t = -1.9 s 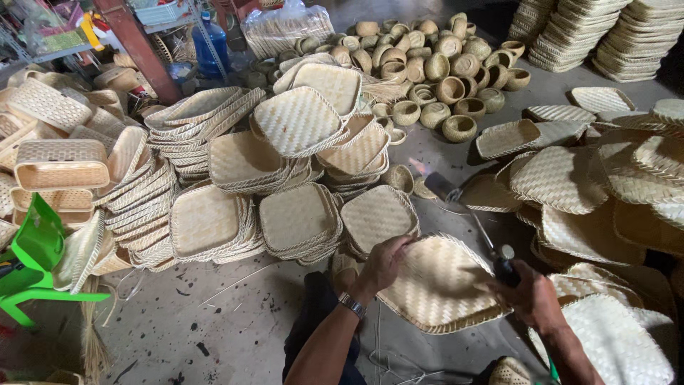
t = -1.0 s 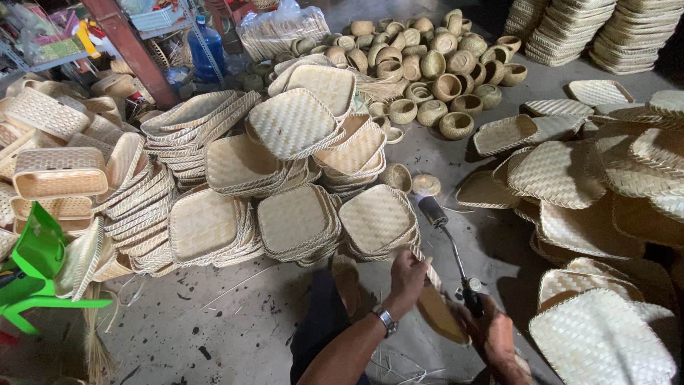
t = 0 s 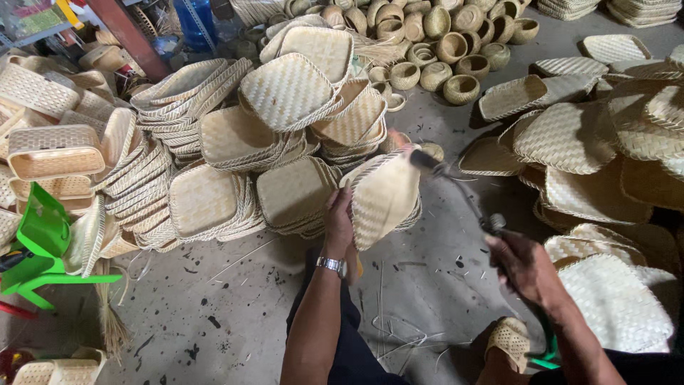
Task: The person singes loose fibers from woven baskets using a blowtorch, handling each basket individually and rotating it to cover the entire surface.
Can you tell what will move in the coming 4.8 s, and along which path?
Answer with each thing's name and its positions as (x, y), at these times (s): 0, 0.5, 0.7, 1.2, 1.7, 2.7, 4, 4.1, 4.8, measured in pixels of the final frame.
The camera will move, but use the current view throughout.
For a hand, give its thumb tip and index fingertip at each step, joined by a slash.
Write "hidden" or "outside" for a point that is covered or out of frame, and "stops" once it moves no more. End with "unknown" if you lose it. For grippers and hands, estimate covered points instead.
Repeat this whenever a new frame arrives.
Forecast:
blowtorch: (476, 209) (488, 200) (471, 212) (458, 217) (441, 231) (488, 163) (477, 216) (529, 205) outside
square woven tray: (385, 198) (387, 192) (388, 186) (393, 192) (384, 183) (388, 172) (396, 175) (393, 165) (618, 59)
left hand: (347, 185)/(354, 194) (334, 187)/(344, 184) (336, 187)/(342, 180) (346, 190)/(359, 191) (338, 187)/(343, 179) (323, 188)/(328, 175) (333, 191)/(345, 178) (336, 187)/(345, 172) (473, 211)/(462, 200)
right hand: (489, 242)/(490, 257) (506, 242)/(503, 253) (495, 251)/(495, 267) (496, 246)/(475, 253) (470, 263)/(473, 275) (516, 194)/(507, 199) (505, 254)/(501, 245) (546, 246)/(542, 251) outside/(665, 275)

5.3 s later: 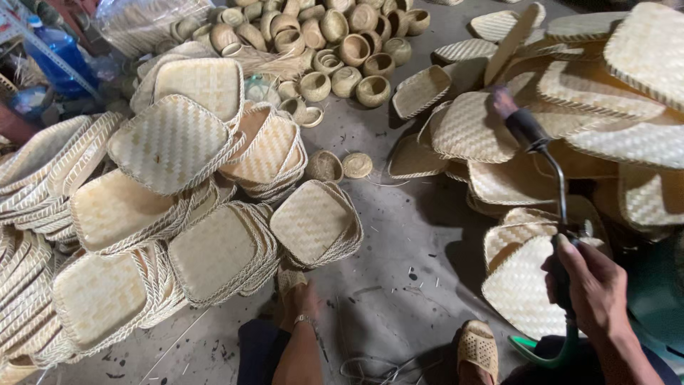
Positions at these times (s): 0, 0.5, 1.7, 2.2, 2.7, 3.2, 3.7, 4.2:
blowtorch: (562, 198) (538, 199) hidden hidden (519, 212) (495, 203) (498, 222) (492, 235)
square woven tray: (311, 221) (308, 219) (301, 221) (303, 219) (307, 218) (350, 269) (373, 315) (370, 310)
stack of square woven trays: (318, 228) (316, 225) (304, 224) (304, 220) (305, 215) (346, 265) (381, 333) (378, 370)
left hand: (312, 268)/(308, 276) (311, 248)/(310, 257) (296, 243)/(287, 247) (301, 247)/(300, 244) (313, 250)/(315, 250) (356, 305)/(359, 300) (364, 331)/(363, 324) (351, 336)/(347, 329)
right hand: (564, 243)/(551, 261) (538, 247)/(532, 263) unknown

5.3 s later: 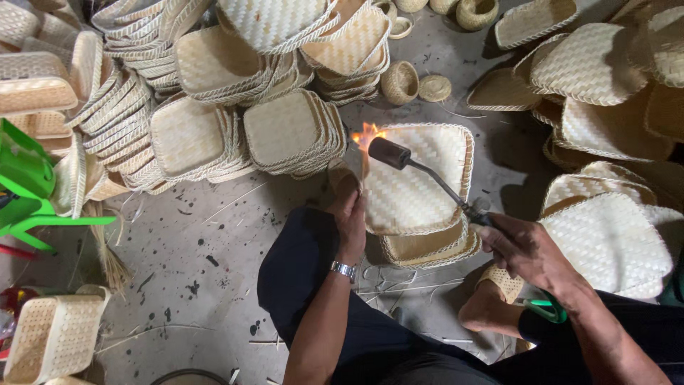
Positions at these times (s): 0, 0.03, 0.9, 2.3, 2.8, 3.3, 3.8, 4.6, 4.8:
blowtorch: (451, 194) (452, 191) (527, 174) (501, 216) (518, 181) (581, 153) (559, 154) (483, 194) (508, 181)
square woven tray: (417, 179) (418, 179) (408, 152) (377, 118) (417, 140) (461, 179) (464, 234) (422, 179) (419, 175)
left hand: (364, 196)/(367, 187) (364, 196)/(366, 187) (354, 175)/(355, 164) (336, 165)/(334, 149) (372, 187)/(372, 175) (404, 216)/(396, 213) (391, 208)/(399, 200) (375, 188)/(373, 186) (372, 185)/(370, 182)
right hand: (487, 233)/(479, 229) (489, 235)/(478, 226) (540, 230)/(534, 219) (524, 260)/(519, 248) (503, 224)/(507, 234) (530, 204)/(536, 210) (537, 217)/(542, 212) (499, 234)/(496, 233) (519, 228)/(519, 234)

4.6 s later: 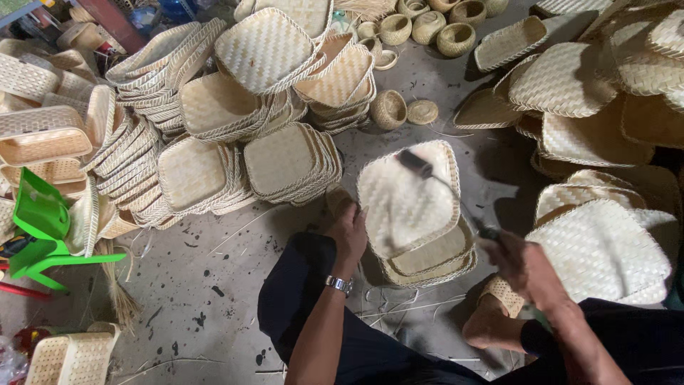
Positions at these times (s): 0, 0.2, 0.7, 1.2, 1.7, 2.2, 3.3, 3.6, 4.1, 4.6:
blowtorch: (465, 209) (488, 194) (493, 191) (490, 187) (492, 200) (450, 235) (434, 201) (520, 166) (521, 167) (481, 185)
square woven tray: (408, 198) (404, 194) (401, 185) (393, 174) (377, 163) (363, 149) (415, 174) (423, 194) (449, 229) (440, 210)
left hand: (365, 209)/(363, 207) (361, 206)/(360, 204) (356, 203)/(356, 206) (349, 202)/(352, 196) (337, 197)/(340, 191) (331, 194)/(335, 188) (361, 198)/(367, 205) (368, 200)/(371, 197) (390, 202)/(386, 188) (444, 192)/(433, 194)
right hand: (483, 246)/(482, 245) (502, 239)/(505, 245) (511, 235)/(507, 236) (506, 223)/(505, 227) (509, 238)/(509, 245) (489, 269)/(484, 275) (475, 236)/(464, 232) (510, 220)/(516, 208) (502, 225)/(516, 210) (477, 242)/(491, 233)

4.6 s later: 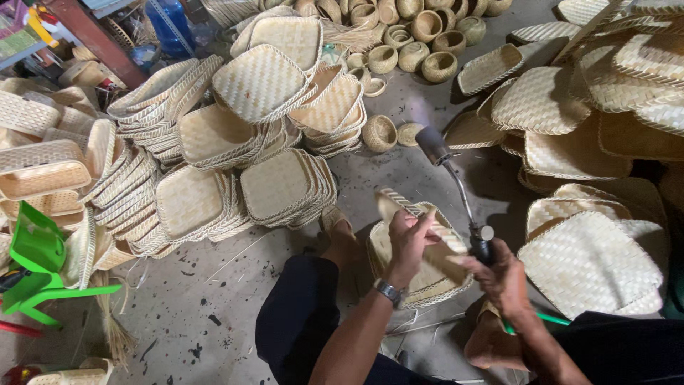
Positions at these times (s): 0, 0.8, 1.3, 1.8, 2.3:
blowtorch: (465, 201) (470, 212) (472, 215) (467, 214) (424, 225)
square woven tray: (427, 227) (374, 198) (368, 199) (364, 198) (378, 174)
left hand: (429, 210)/(420, 212) (341, 204)/(351, 207) (328, 203)/(334, 210) (314, 207)/(322, 218) (335, 202)/(344, 195)
right hand: (466, 257)/(479, 247) (488, 249)/(484, 265) (494, 249)/(492, 269) (490, 249)/(487, 265) (458, 259)/(465, 278)

